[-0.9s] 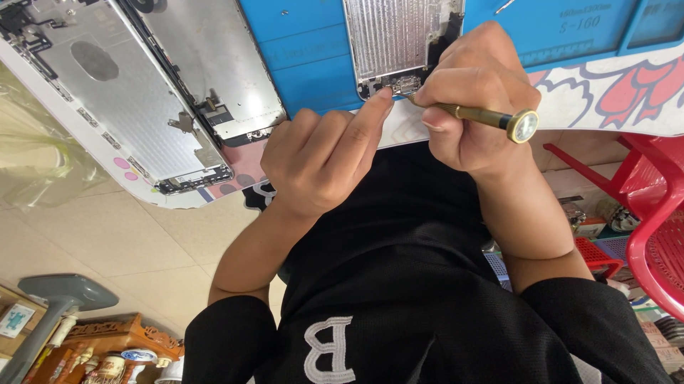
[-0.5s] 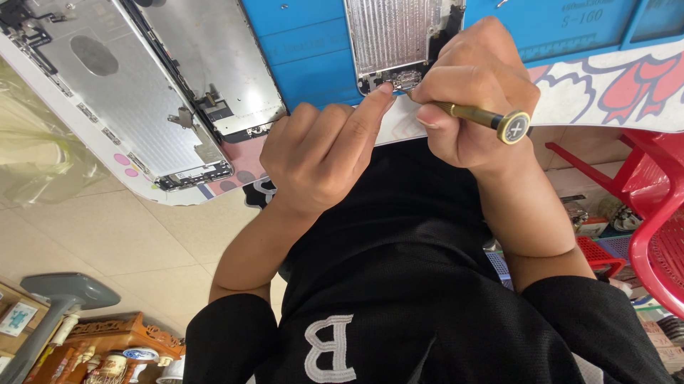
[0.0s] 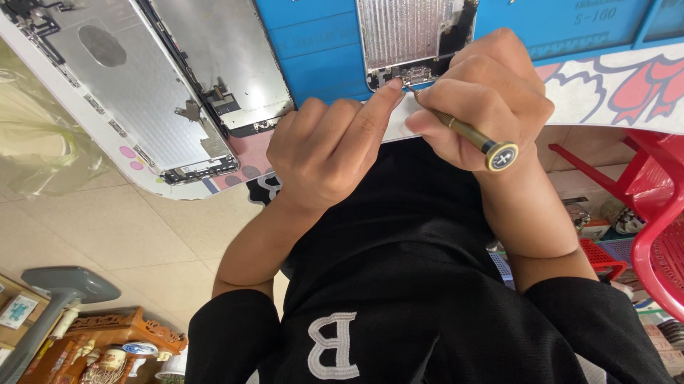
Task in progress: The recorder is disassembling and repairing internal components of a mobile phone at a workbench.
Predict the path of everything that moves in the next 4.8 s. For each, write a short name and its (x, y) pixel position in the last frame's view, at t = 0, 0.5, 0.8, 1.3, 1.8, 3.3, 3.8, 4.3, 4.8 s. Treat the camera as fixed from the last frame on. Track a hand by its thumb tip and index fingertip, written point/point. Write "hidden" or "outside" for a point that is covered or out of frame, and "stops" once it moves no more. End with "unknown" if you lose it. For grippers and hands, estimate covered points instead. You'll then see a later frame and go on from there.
gold precision screwdriver: (462, 128) (426, 140) (414, 120) (406, 124) (423, 132) (420, 27) (409, 44) (411, 45) (434, 68)
tiny screw: hidden hidden hidden hidden hidden (279, 20) (279, 20) (291, 21) (321, 67)
left hand: (390, 95)/(393, 81) (367, 102)/(390, 84) (374, 100)/(384, 91) (374, 101)/(378, 96) (372, 102)/(380, 95) (408, 156)/(389, 153) (408, 153)/(387, 150) (407, 152)/(385, 152) (317, 92)/(273, 64)
right hand: (397, 116)/(429, 90) (401, 121)/(410, 116) (431, 138)/(458, 144) (440, 137)/(487, 140) (433, 141)/(493, 142) (420, 31)/(411, 17) (391, 45)/(392, 32) (397, 46)/(402, 33) (431, 68)/(433, 59)

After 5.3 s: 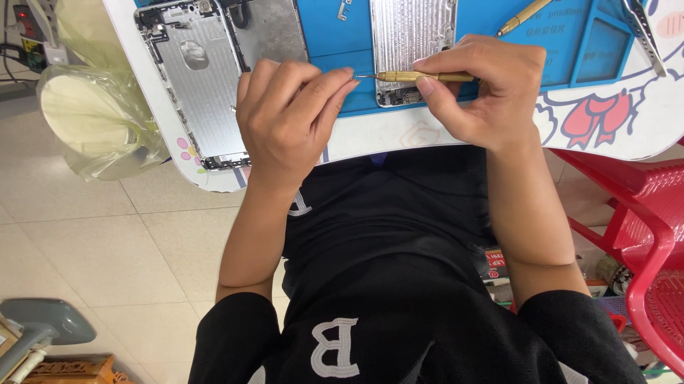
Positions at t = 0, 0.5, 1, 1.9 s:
gold precision screwdriver: (430, 77) (425, 75) (414, 75) (437, 88)
left hand: (360, 83)/(346, 72) (341, 72)/(336, 62) (338, 69)/(332, 61) (379, 90)/(369, 71)
right hand: (423, 74)/(425, 62) (419, 71)/(421, 61) (406, 72)/(402, 61) (429, 88)/(436, 73)

